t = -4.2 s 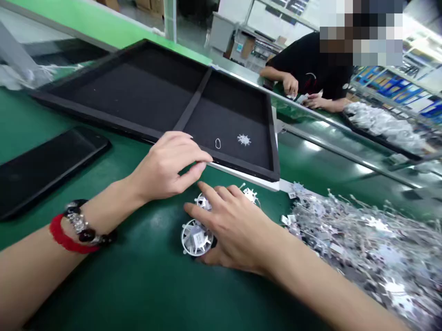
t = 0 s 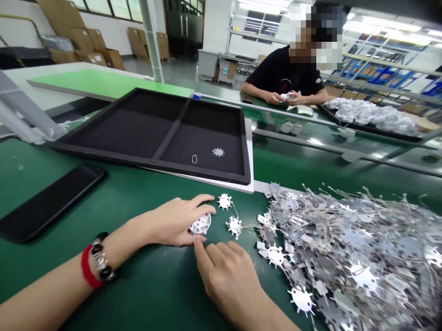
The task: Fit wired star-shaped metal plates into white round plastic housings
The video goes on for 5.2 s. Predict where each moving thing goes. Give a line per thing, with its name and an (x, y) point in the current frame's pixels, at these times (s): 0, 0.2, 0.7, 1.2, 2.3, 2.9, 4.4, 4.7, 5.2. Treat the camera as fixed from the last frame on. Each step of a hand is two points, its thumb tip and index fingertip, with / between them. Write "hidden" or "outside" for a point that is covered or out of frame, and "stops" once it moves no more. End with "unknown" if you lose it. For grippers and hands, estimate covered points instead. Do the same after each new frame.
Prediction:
wired star-shaped metal plate: (235, 225) (235, 225) (235, 226) (217, 207) (197, 214) (198, 217) (199, 225) stops
left hand: (196, 234)/(211, 214) (183, 239)/(212, 216) (200, 232)/(211, 213) (200, 223)/(208, 193) (195, 222)/(204, 205) (196, 222)/(207, 203) (195, 227)/(216, 206) (195, 227)/(216, 205) (197, 232)/(215, 206)
right hand: (210, 247)/(197, 238) (206, 245)/(195, 249) (234, 204)/(238, 210) (229, 212)/(224, 216) (220, 228)/(218, 236) (226, 251)/(235, 269) (204, 247)/(204, 234) (209, 241)/(204, 231) (212, 238)/(208, 231)

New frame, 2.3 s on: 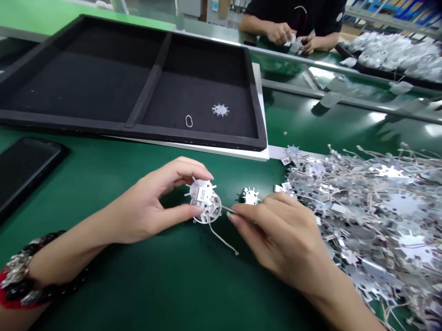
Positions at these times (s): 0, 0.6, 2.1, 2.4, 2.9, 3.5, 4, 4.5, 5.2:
wired star-shaped metal plate: (201, 194) (203, 198) (206, 207) (205, 208) (206, 208) (206, 207) (206, 209) (207, 209) (205, 212)
left hand: (200, 205)/(211, 183) (200, 205)/(214, 179) (200, 212)/(227, 182) (200, 212)/(229, 180) (203, 217)/(225, 181) (206, 218)/(223, 181) (208, 222)/(222, 191) (206, 220)/(223, 195) (202, 224)/(219, 207)
right hand: (236, 212)/(234, 220) (251, 243)/(261, 261) (216, 238)/(214, 218) (222, 228)/(213, 215) (226, 224)/(218, 214) (227, 220)/(219, 207) (225, 228)/(224, 241) (225, 233)/(224, 255) (222, 230)/(226, 251)

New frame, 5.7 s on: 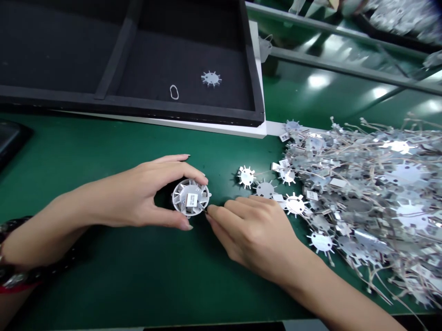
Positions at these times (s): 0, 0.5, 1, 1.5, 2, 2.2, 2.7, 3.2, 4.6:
white round plastic housing: (191, 197) (192, 196) (193, 197) (192, 197) (167, 148) (167, 145) (162, 140) stops
wired star-shaped metal plate: (191, 198) (191, 196) (192, 197) (191, 196) (167, 145) (167, 143) (162, 135) stops
wired star-shaped metal plate: (246, 177) (246, 177) (246, 177) (246, 177) (246, 176) (245, 175) (226, 197) (209, 213) (210, 195)
left hand: (190, 224)/(205, 187) (189, 199)/(196, 195) (193, 195)/(202, 199) (190, 213)/(212, 191) (173, 159)/(178, 133) (174, 157)/(180, 124) (205, 231)/(219, 173) (214, 218)/(224, 201) (205, 197)/(218, 165)
right hand: (216, 211)/(220, 229) (212, 211)/(217, 224) (211, 211)/(218, 225) (212, 210)/(218, 226) (262, 170)/(253, 165) (263, 169)/(258, 180) (242, 185)/(237, 197) (219, 208)/(211, 221) (209, 211)/(213, 181)

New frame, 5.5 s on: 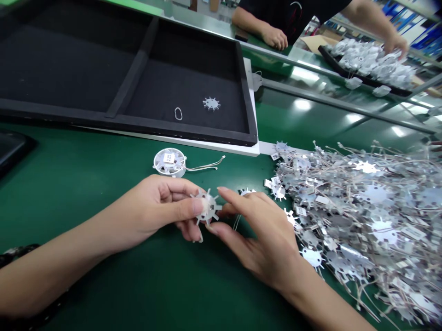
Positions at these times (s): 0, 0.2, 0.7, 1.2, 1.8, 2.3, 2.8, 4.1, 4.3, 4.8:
wired star-shaped metal plate: (207, 207) (202, 203) (190, 185) (192, 192) stops
wired star-shaped metal plate: (247, 194) (247, 194) (247, 194) (247, 194) (247, 194) (249, 201) (241, 203) (235, 222) (227, 246) (220, 264)
left hand: (215, 208)/(211, 216) (210, 205)/(204, 215) (201, 184)/(191, 204) (201, 196)/(189, 211) (198, 196)/(195, 187) (196, 199)/(199, 194) (207, 214)/(210, 212) (200, 205)/(215, 192) (205, 218)/(219, 215) (204, 217)/(212, 220)
right hand: (213, 220)/(212, 195) (224, 210)/(214, 207) (251, 186)/(242, 188) (248, 184)/(242, 188) (248, 185)/(238, 181) (252, 210)/(244, 191) (235, 209)/(232, 191) (225, 202)/(234, 243) (217, 231)/(236, 267) (219, 253)/(210, 276)

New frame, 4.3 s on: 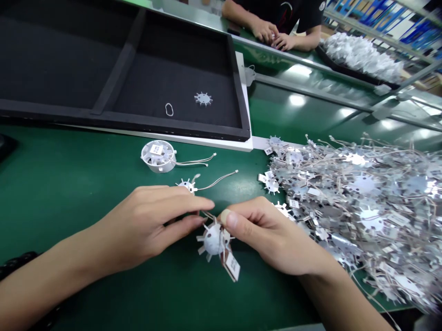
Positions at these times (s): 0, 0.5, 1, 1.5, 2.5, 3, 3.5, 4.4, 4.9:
wired star-shaped metal plate: (214, 239) (208, 256) (196, 270) (194, 272) (174, 254) (176, 255) (200, 227) (209, 207) (196, 210)
left hand: (197, 214)/(212, 210) (196, 213)/(205, 215) (199, 214)/(211, 218) (194, 222)/(205, 228) (195, 209)/(205, 218) (192, 204)/(201, 212) (186, 192)/(205, 172) (206, 242)/(225, 182) (195, 207)/(199, 202)
right hand: (207, 225)/(228, 261) (210, 247)/(203, 270) (206, 259)/(190, 285) (202, 262)/(206, 291) (202, 241)/(191, 240) (210, 253)/(192, 243) (213, 229)/(209, 243) (214, 216)/(219, 231) (215, 217)/(210, 196)

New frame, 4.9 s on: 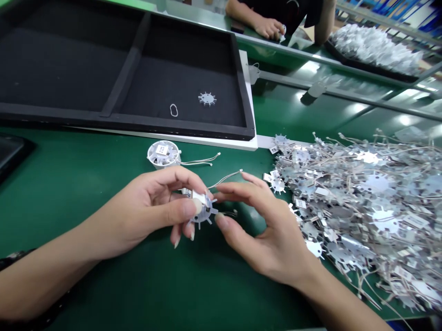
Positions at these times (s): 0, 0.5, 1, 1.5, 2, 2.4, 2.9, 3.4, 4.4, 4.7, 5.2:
wired star-shaped metal plate: (202, 208) (209, 208) (212, 210) (210, 212) (204, 210) (200, 216) (199, 207) (198, 204) (190, 215) stops
left hand: (200, 205)/(205, 200) (202, 206)/(199, 209) (212, 215)/(203, 216) (211, 218)/(205, 218) (212, 215)/(197, 194) (215, 203)/(211, 219) (216, 206)/(217, 194) (209, 200)/(208, 183) (188, 229)/(197, 198) (187, 225)/(195, 192) (194, 217)/(197, 192)
right hand: (220, 216)/(215, 195) (218, 211)/(215, 221) (202, 226)/(208, 218) (192, 232)/(212, 240) (193, 228)/(198, 234) (204, 223)/(212, 244) (216, 208)/(219, 229) (218, 211)/(209, 215) (214, 210)/(216, 210) (199, 224)/(204, 209) (199, 215)/(200, 208)

